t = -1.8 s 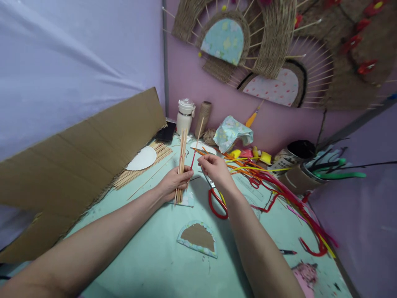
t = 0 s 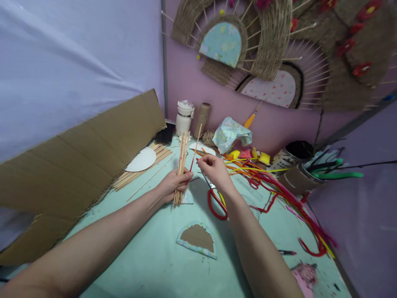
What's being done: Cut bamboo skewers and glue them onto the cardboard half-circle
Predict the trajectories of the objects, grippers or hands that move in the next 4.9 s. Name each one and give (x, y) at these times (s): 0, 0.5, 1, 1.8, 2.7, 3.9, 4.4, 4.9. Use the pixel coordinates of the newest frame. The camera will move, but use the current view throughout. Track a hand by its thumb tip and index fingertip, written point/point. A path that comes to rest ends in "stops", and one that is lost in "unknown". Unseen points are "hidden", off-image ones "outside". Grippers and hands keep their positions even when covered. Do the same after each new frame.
bundle of bamboo skewers: (182, 168) (185, 171) (192, 179) (194, 189) (185, 183) (195, 191) (180, 168) (203, 191)
red-stained bamboo skewer: (195, 154) (198, 160) (201, 181) (206, 190) (194, 191) (202, 193) (198, 158) (147, 174)
cardboard half-circle with fabric edging: (197, 238) (197, 238) (197, 238) (197, 238) (194, 238) (204, 245) stops
left hand: (195, 172)/(188, 175) (197, 175)/(195, 178) (203, 186)/(203, 190) (209, 203)/(203, 201) (199, 179)/(192, 186) (209, 200)/(204, 202) (189, 180)/(190, 188) (194, 211)/(197, 215)
right hand: (198, 161)/(199, 166) (234, 145)/(231, 151) unknown

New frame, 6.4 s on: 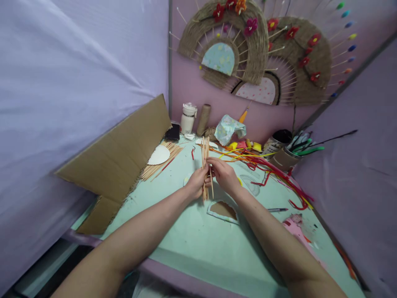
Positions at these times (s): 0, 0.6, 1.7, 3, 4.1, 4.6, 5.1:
bundle of bamboo skewers: (205, 169) (208, 156) (227, 163) (227, 163) (187, 136) hidden hidden
cardboard half-circle with fabric edging: (223, 211) (223, 211) (223, 211) (223, 211) (214, 206) (194, 174) (190, 168)
left hand: (211, 159)/(211, 170) (219, 165)/(214, 167) (226, 182)/(226, 184) (226, 181)/(222, 186) (198, 148)/(192, 157) unknown
right hand: (213, 167)/(205, 163) (225, 173)/(225, 168) (232, 151)/(226, 158) (228, 159)/(222, 164) (221, 216)/(218, 200) (196, 175)/(198, 168) (228, 175)/(226, 173)

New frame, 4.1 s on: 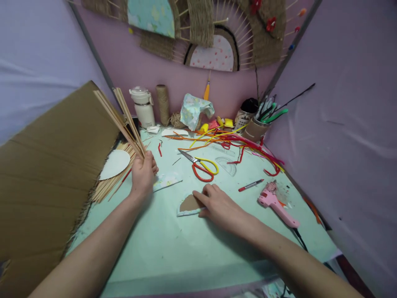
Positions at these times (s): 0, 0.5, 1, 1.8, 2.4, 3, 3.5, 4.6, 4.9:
bundle of bamboo skewers: (131, 137) hidden hidden (198, 187) (202, 176) (199, 178) (197, 180) (200, 181) (201, 182)
cardboard half-circle with fabric edging: (192, 204) (164, 175) (158, 168) stops
red and yellow scissors: (200, 166) (200, 166) (197, 162) (191, 144) stops
clear plastic protractor: (227, 166) (227, 166) (227, 166) (223, 163) (228, 162) (230, 157) (229, 157) (228, 158) (227, 159)
right hand: (200, 214)/(194, 196) (164, 177)/(165, 167) (202, 164)/(200, 163) (227, 170)/(223, 165) (232, 166)/(231, 159) (237, 157)/(237, 152) (237, 158)/(237, 153) (234, 158)/(235, 154) (233, 159)/(234, 155)

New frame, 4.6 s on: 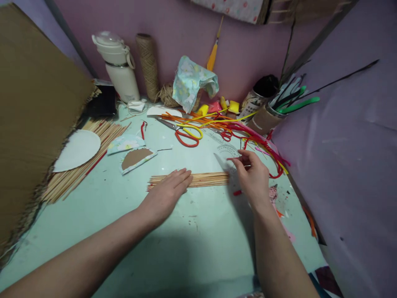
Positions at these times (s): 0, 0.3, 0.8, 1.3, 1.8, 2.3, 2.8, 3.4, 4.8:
clear plastic protractor: (226, 156) (225, 156) (222, 156) (182, 165) (133, 175) (138, 180) (142, 180) (142, 177) (138, 178)
left hand: (184, 188)/(193, 177) (196, 209)/(192, 174) (197, 211)/(193, 173) (190, 187)/(189, 186) (130, 177)/(124, 174) (135, 183)/(131, 192) (140, 184)/(136, 196) (141, 185)/(136, 195) (135, 183)/(132, 194)
right hand: (234, 158)/(236, 151) (233, 158)/(235, 152) (230, 159)/(232, 153) (199, 182)/(191, 178) (203, 177)/(199, 175) (201, 179)/(198, 178) (221, 168)/(222, 158) (235, 163)/(229, 158) (200, 183)/(208, 157)

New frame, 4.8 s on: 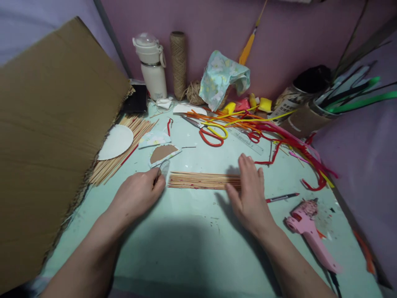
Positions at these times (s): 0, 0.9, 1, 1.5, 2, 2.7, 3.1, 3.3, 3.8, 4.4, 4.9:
clear plastic protractor: (164, 171) (167, 172) (167, 172) (168, 171) (168, 171) (167, 171) (157, 177) (150, 177) stops
left hand: (162, 176)/(158, 186) (166, 177)/(162, 187) (167, 177)/(162, 187) (167, 177)/(163, 187) (166, 177)/(162, 186) (167, 177)/(163, 186) (157, 174)/(151, 186) (148, 175)/(139, 189) (221, 216)/(206, 175) (217, 224)/(199, 174) (217, 221)/(200, 174)
right hand: (226, 184)/(236, 157) (194, 211)/(204, 175) (194, 212)/(204, 175) (192, 213)/(204, 175) (199, 206)/(214, 170) (199, 208)/(213, 172) (199, 207)/(213, 172) (199, 207)/(213, 172) (201, 205)/(213, 173) stops

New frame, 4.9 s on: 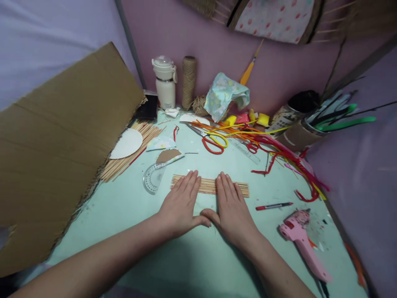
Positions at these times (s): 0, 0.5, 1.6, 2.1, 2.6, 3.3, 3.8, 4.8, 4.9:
right hand: (201, 208)/(215, 177) (205, 207)/(219, 178) (211, 190)/(206, 184) (211, 190)/(206, 185) (211, 190)/(206, 184) (212, 194)/(214, 175) (207, 210)/(222, 176) (210, 207)/(226, 177) (210, 207)/(226, 177)

